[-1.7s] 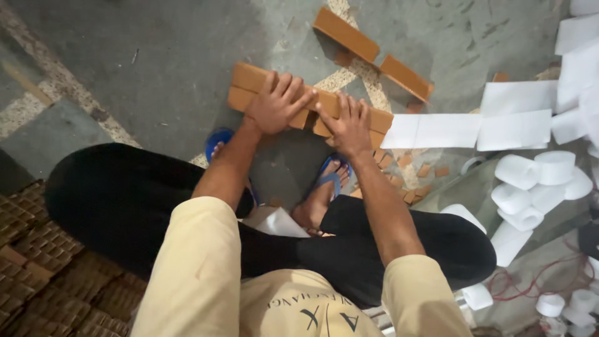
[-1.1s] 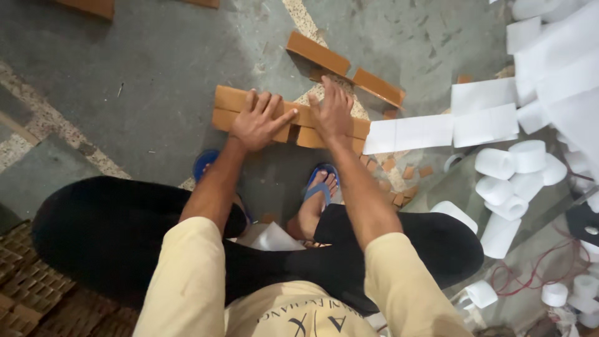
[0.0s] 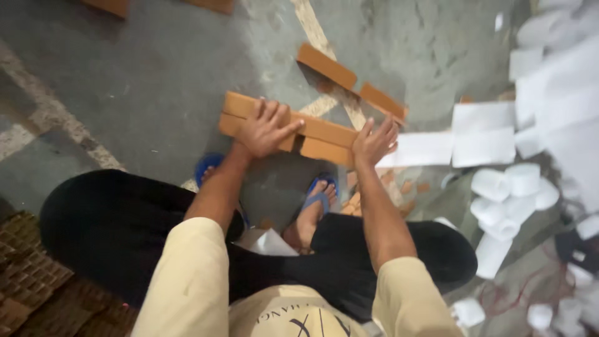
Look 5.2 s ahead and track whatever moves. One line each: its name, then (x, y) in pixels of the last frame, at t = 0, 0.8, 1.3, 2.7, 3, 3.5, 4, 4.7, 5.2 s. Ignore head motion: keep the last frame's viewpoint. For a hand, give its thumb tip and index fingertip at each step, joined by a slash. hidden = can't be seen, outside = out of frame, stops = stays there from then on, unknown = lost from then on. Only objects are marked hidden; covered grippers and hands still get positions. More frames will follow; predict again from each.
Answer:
long brown cardboard block: (293, 129) (297, 129) (300, 123) (304, 133) (309, 134) (314, 141) (310, 135) (313, 143) (310, 134)
left hand: (283, 133)/(303, 117) (233, 81)/(218, 69) (286, 144)/(296, 104) (250, 104)/(238, 97) (239, 104)/(227, 102) (316, 123)/(310, 109) (320, 118)/(310, 99) (272, 114)/(261, 90) (316, 129)/(307, 108)
right hand: (367, 115)/(388, 108) (318, 156)/(312, 123) (316, 151)/(318, 118) (381, 142)/(372, 142) (379, 146)/(381, 137) (329, 124)/(339, 111) (323, 116)/(331, 101) (364, 136)/(376, 126) (317, 121)/(324, 108)

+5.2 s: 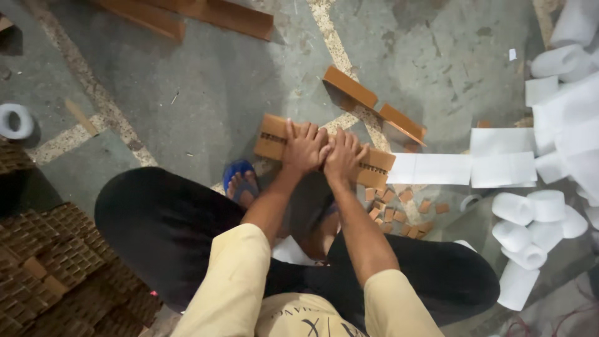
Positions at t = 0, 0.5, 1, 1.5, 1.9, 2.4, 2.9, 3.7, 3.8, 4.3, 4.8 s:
long brown cardboard block: (324, 152) (326, 154) (320, 153) (319, 154) (311, 158) (308, 153) (307, 155) (328, 182) stops
left hand: (330, 147)/(322, 127) (328, 151)/(317, 135) (259, 128)/(255, 126) (309, 160)/(299, 130) (315, 184)/(321, 146) (316, 177)/(323, 141) (318, 180)/(325, 143) (364, 159)/(369, 130) (361, 158)/(367, 132) (372, 152)/(375, 140) (357, 135)/(362, 134)
right hand: (331, 140)/(338, 128) (336, 149)/(351, 135) (390, 167)/(385, 171) (380, 167)/(396, 168) (376, 150)/(394, 138) (389, 132)/(391, 110) (383, 132)/(396, 111) (364, 188)/(387, 152) (375, 196)/(397, 160) (334, 236)/(346, 191) (362, 259)/(346, 210)

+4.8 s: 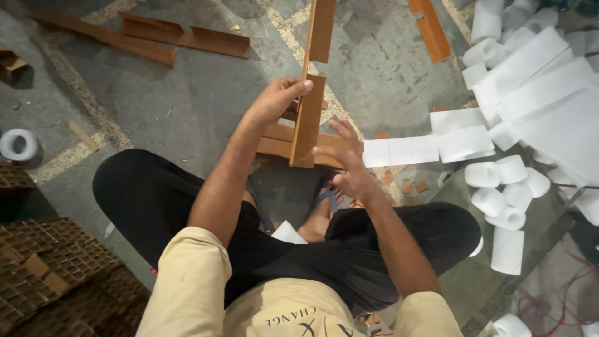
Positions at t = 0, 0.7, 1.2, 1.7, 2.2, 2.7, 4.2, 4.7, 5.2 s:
notched brown cardboard angle strip: (314, 68) (314, 74) (311, 72) (300, 60) (294, 55) (316, 58) (310, 98) (322, 103) (331, 114)
left hand: (308, 83)/(316, 92) (308, 82)/(315, 94) (306, 82)/(314, 93) (290, 74)/(302, 85) (278, 78)/(300, 81) (304, 94)/(315, 86) (288, 76)/(276, 35) (322, 98)/(312, 64) (333, 118)/(329, 81)
right hand: (330, 182)/(314, 153) (317, 182)/(313, 143) (316, 178)/(313, 138) (318, 191)/(312, 155) (321, 188)/(320, 147) (331, 160)/(336, 126) (332, 144)/(346, 119) (304, 153)/(337, 105) (324, 143)/(353, 106)

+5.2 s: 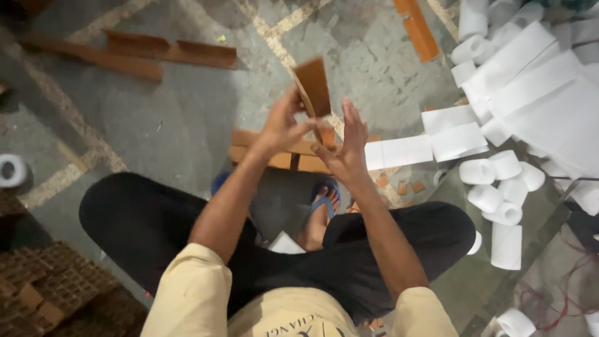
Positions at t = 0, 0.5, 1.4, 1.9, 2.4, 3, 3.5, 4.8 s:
long brown cardboard block: (295, 153) (295, 153) (295, 153) (295, 153) (295, 153) (288, 137) (292, 126) (301, 138)
notched brown cardboard angle strip: (318, 119) (326, 126) (331, 130) (313, 127) (293, 156) stops
left hand: (322, 122)/(315, 85) (338, 134)/(331, 105) (335, 127)/(330, 88) (308, 108)/(305, 104) (251, 144)/(256, 152) (249, 148)/(220, 143) (230, 142)/(222, 131) (247, 141)/(225, 128)
right hand: (315, 148)/(341, 109) (325, 140)/(331, 121) (328, 134)/(332, 121) (321, 140)/(344, 101) (309, 178)/(306, 153) (302, 178)/(309, 137) (300, 169)/(308, 132) (302, 180)/(312, 138)

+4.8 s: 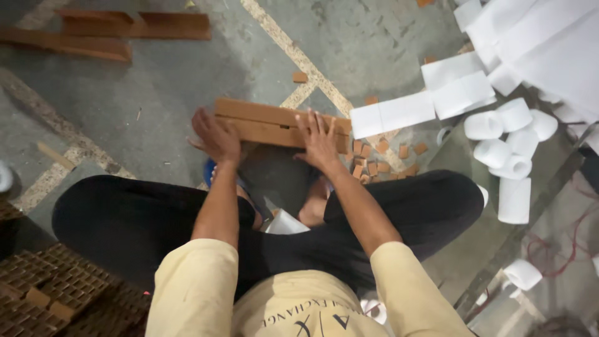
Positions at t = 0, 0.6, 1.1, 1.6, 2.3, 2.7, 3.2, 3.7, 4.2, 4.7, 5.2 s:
long brown cardboard block: (284, 122) (279, 117) (279, 122) (284, 116) (283, 123) (282, 126) (277, 132) (281, 127) (283, 124) (283, 122) (283, 130)
notched brown cardboard angle strip: (283, 135) (279, 139) (280, 140) (285, 138) (282, 141) (286, 144) (282, 149) (284, 144) (284, 141) (284, 140) (282, 145)
left hand: (231, 123)/(204, 112) (274, 148)/(278, 109) (276, 152)/(277, 112) (290, 153)/(278, 112) (291, 154)/(277, 115) (270, 161)/(264, 115) (244, 162)/(241, 121) (273, 156)/(266, 113) (274, 156)/(271, 115) (273, 156)/(270, 117) (290, 133)/(275, 117)
right hand: (294, 160)/(300, 114) (301, 152)/(307, 115) (299, 158)/(306, 112) (289, 132)/(300, 107) (300, 128)/(312, 105) (300, 156)/(300, 112) (301, 160)/(299, 115) (296, 158)/(294, 114) (289, 152)/(294, 115) (288, 131)/(298, 107) (300, 129)/(313, 106)

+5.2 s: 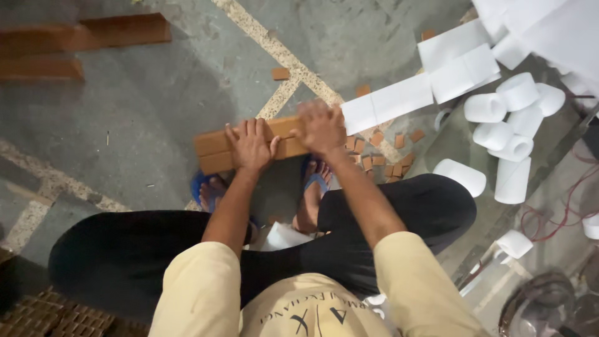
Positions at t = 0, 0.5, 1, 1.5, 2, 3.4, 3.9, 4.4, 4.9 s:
long brown cardboard block: (270, 139) (268, 140) (271, 135) (271, 138) (274, 137) (258, 175) stops
notched brown cardboard angle strip: (271, 151) (270, 152) (274, 146) (274, 149) (278, 149) (261, 182) stops
left hand: (279, 138)/(260, 121) (276, 136)/(259, 118) (275, 136)/(263, 122) (275, 135)/(262, 121) (276, 133)/(267, 117) (290, 159)/(296, 95) (308, 167)/(310, 109) (310, 171)/(317, 117) (257, 133)/(259, 81)
right hand: (289, 133)/(302, 104) (331, 101)/(341, 85) (355, 103)/(375, 90) (338, 105)/(352, 93) (282, 134)/(289, 108) (339, 154)/(315, 97) (356, 121)/(325, 83) (336, 124)/(315, 82) (291, 150)/(280, 115)

